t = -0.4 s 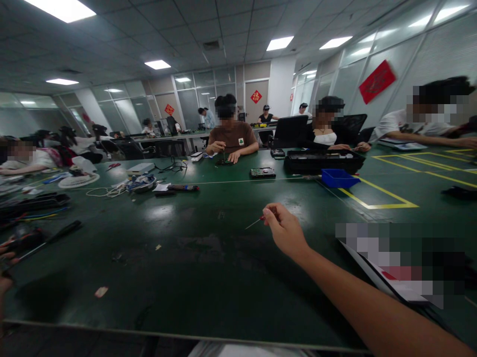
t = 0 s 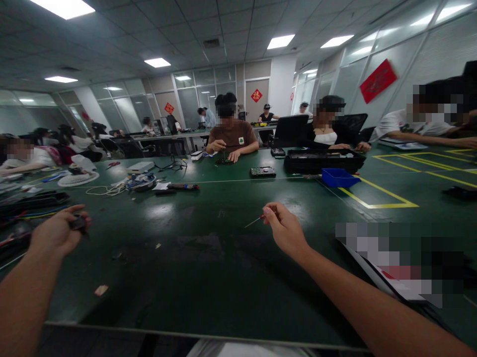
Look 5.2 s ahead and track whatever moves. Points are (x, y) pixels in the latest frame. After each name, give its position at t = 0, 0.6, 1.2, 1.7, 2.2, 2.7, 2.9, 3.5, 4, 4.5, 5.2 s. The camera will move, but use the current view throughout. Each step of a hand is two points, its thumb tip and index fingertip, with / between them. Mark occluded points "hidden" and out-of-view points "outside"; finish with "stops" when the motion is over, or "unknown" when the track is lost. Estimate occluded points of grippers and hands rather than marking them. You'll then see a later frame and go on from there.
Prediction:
black cylindrical connector shell: (78, 224) (228, 217) (239, 223) stops
left hand: (90, 217)/(93, 208) (229, 216)/(236, 211) (245, 231)/(249, 218) stops
right hand: (266, 208)/(262, 212) (262, 212)/(260, 214) (272, 206)/(269, 207) (269, 207)/(267, 209) (264, 212)/(265, 215) (267, 210)/(265, 208) (272, 203)/(269, 208) (274, 203)/(271, 207) (269, 207)/(267, 210) (278, 205)/(274, 207) (270, 210)/(267, 211)

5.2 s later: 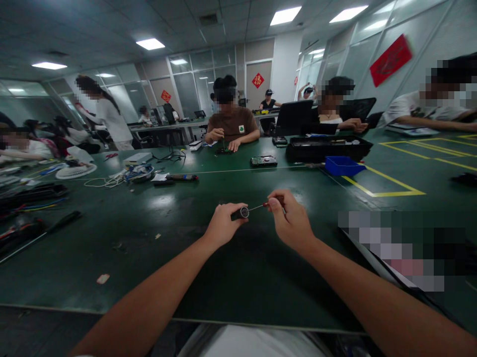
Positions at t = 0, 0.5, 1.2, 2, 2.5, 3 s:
black cylindrical connector shell: (240, 213) (239, 213) (233, 206) (243, 242) (240, 230) (199, 215)
small round black connector insert: (244, 212) (243, 211) (252, 247) (251, 244) (249, 230) hidden
left hand: (246, 219)/(248, 206) (244, 219)/(247, 206) (239, 210)/(239, 201) (254, 254)/(256, 245) (251, 238)/(255, 234) (205, 203)/(209, 206)

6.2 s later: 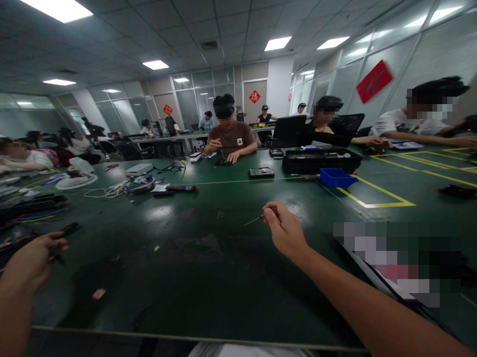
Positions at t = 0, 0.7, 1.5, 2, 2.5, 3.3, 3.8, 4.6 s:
black cylindrical connector shell: (56, 254) (221, 218) (238, 224) stops
left hand: (62, 244)/(67, 238) (222, 217)/(228, 210) (244, 231)/(246, 217) stops

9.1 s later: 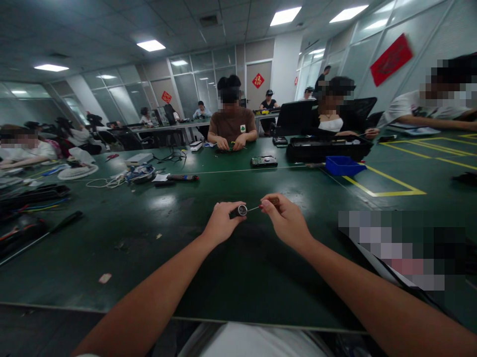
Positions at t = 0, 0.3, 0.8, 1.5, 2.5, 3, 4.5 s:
black cylindrical connector shell: (238, 212) (238, 212) (239, 212) (239, 212) (239, 214) (231, 202) (203, 202)
small round black connector insert: (242, 210) (243, 211) (243, 211) (244, 212) (245, 213) (248, 227) hidden
left hand: (244, 217)/(247, 205) (244, 218)/(247, 205) (244, 218)/(246, 205) (245, 219)/(247, 206) (245, 221)/(246, 209) (236, 204)/(236, 196) (215, 192)/(214, 196)

